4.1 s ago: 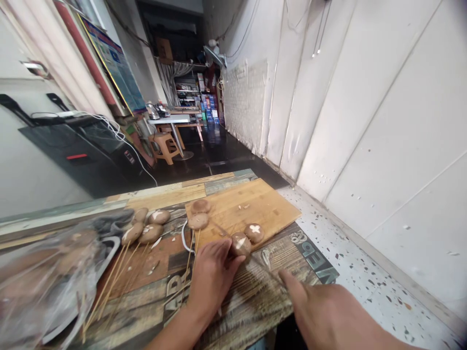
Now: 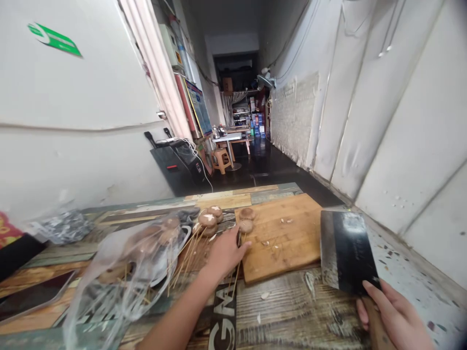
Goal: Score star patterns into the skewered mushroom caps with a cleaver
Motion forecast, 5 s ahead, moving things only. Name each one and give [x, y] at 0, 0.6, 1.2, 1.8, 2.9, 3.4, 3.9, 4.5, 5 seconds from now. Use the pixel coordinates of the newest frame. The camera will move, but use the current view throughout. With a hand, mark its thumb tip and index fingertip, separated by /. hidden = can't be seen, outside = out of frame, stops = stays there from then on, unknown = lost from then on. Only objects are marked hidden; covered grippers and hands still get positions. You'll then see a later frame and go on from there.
cleaver with dark blade and wooden handle: [350, 258] [347, 260] [346, 276] [345, 293] [335, 278] [323, 284] [319, 287] [311, 279] [355, 280]
skewered pair of brown mushrooms: [246, 221] [255, 223] [284, 244] [284, 244] [282, 244] [283, 241] [284, 241] [286, 240] [288, 242]
left hand: [247, 241]/[240, 228] [261, 232]/[250, 230] [279, 240]/[272, 230] [281, 249]/[275, 230] [282, 248]/[276, 229] [287, 257]/[277, 230] [284, 257]/[275, 231] [284, 260]/[276, 231] [291, 257]/[277, 227]
right hand: [359, 279]/[364, 308] [358, 276]/[358, 289] unknown

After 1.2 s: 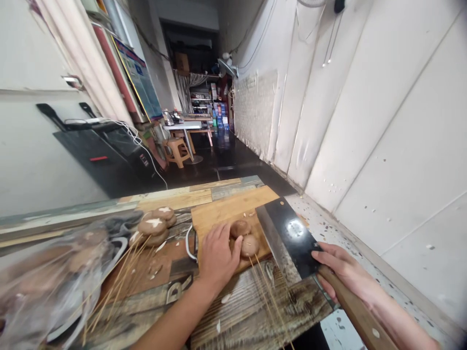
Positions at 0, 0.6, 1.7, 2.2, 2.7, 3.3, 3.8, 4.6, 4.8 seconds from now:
cleaver with dark blade and wooden handle: [298, 257] [297, 274] [290, 262] [279, 270] [277, 273] [269, 267] [304, 260] [299, 263] [296, 260]
left hand: [240, 235]/[233, 225] [242, 243]/[236, 225] [243, 243]/[237, 224] [249, 251]/[239, 225] [245, 251]/[236, 226] [246, 253]/[238, 226] [252, 250]/[239, 222] stops

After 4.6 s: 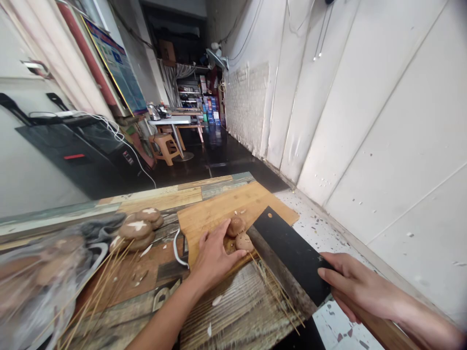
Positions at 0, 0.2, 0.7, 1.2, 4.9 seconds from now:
cleaver with dark blade and wooden handle: [290, 261] [287, 257] [286, 262] [287, 262] [284, 274]
skewered pair of brown mushrooms: [240, 234] [239, 234] [239, 235] [239, 234] [232, 244]
left hand: [243, 249]/[230, 221] [242, 249]/[230, 221] [243, 249]/[230, 220] [242, 250]/[231, 220] [236, 249]/[231, 235]
right hand: [312, 273]/[323, 284] [307, 268]/[316, 278] [307, 267]/[318, 278] [308, 268]/[316, 279] [300, 281]/[296, 290]

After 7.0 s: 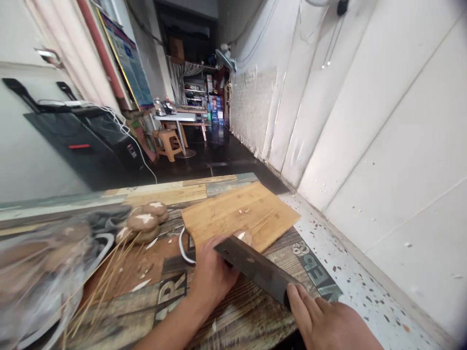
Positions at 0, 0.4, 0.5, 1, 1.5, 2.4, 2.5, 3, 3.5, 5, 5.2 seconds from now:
cleaver with dark blade and wooden handle: [259, 269] [256, 270] [256, 270] [250, 266] [283, 249] [282, 259] [280, 259] [285, 260] [291, 251] [237, 269] [262, 254]
skewered pair of brown mushrooms: [241, 239] [243, 238] [242, 238] [243, 238] [239, 246] [238, 248] [238, 248] [240, 248] [242, 246] hidden [222, 250]
left hand: [234, 258]/[238, 243] [232, 262]/[236, 246] [232, 261]/[236, 247] [237, 258]/[242, 252] [236, 252]/[237, 238] [234, 254]/[239, 239] [233, 254]/[239, 239] [236, 255]/[242, 239] [241, 249]/[241, 236] [177, 250]/[189, 245] [169, 253]/[173, 255]
right hand: [310, 313]/[287, 289] [300, 311]/[284, 287] [302, 311]/[283, 287] [289, 309]/[272, 278] [304, 264]/[312, 277] [304, 273]/[316, 282] [301, 267]/[312, 275] [305, 266]/[316, 276] [313, 254]/[317, 263] [254, 286]/[252, 296] [277, 274]/[277, 290]

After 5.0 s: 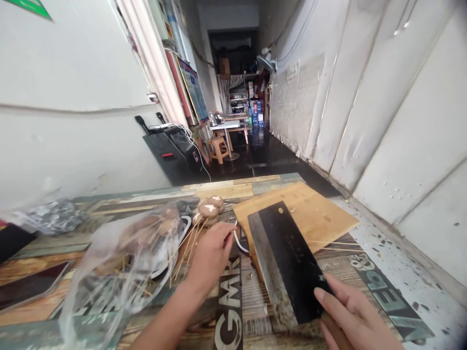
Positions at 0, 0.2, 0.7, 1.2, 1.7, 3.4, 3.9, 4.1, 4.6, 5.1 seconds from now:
cleaver with dark blade and wooden handle: [288, 264] [316, 257] [344, 275] [323, 268] [323, 275] hidden hidden hidden [282, 263] [324, 267]
skewered pair of brown mushrooms: hidden [273, 244] [286, 245] [276, 246] [270, 247] hidden [286, 239] [286, 239] [285, 240] [277, 246]
left hand: [235, 236]/[243, 234] [228, 237]/[231, 240] [278, 254]/[275, 230] [278, 256]/[267, 235] [275, 257]/[268, 240] unknown
right hand: [308, 285]/[305, 296] [335, 280]/[335, 299] [365, 303]/[379, 344] [350, 297]/[364, 323] [350, 291]/[359, 309] unknown

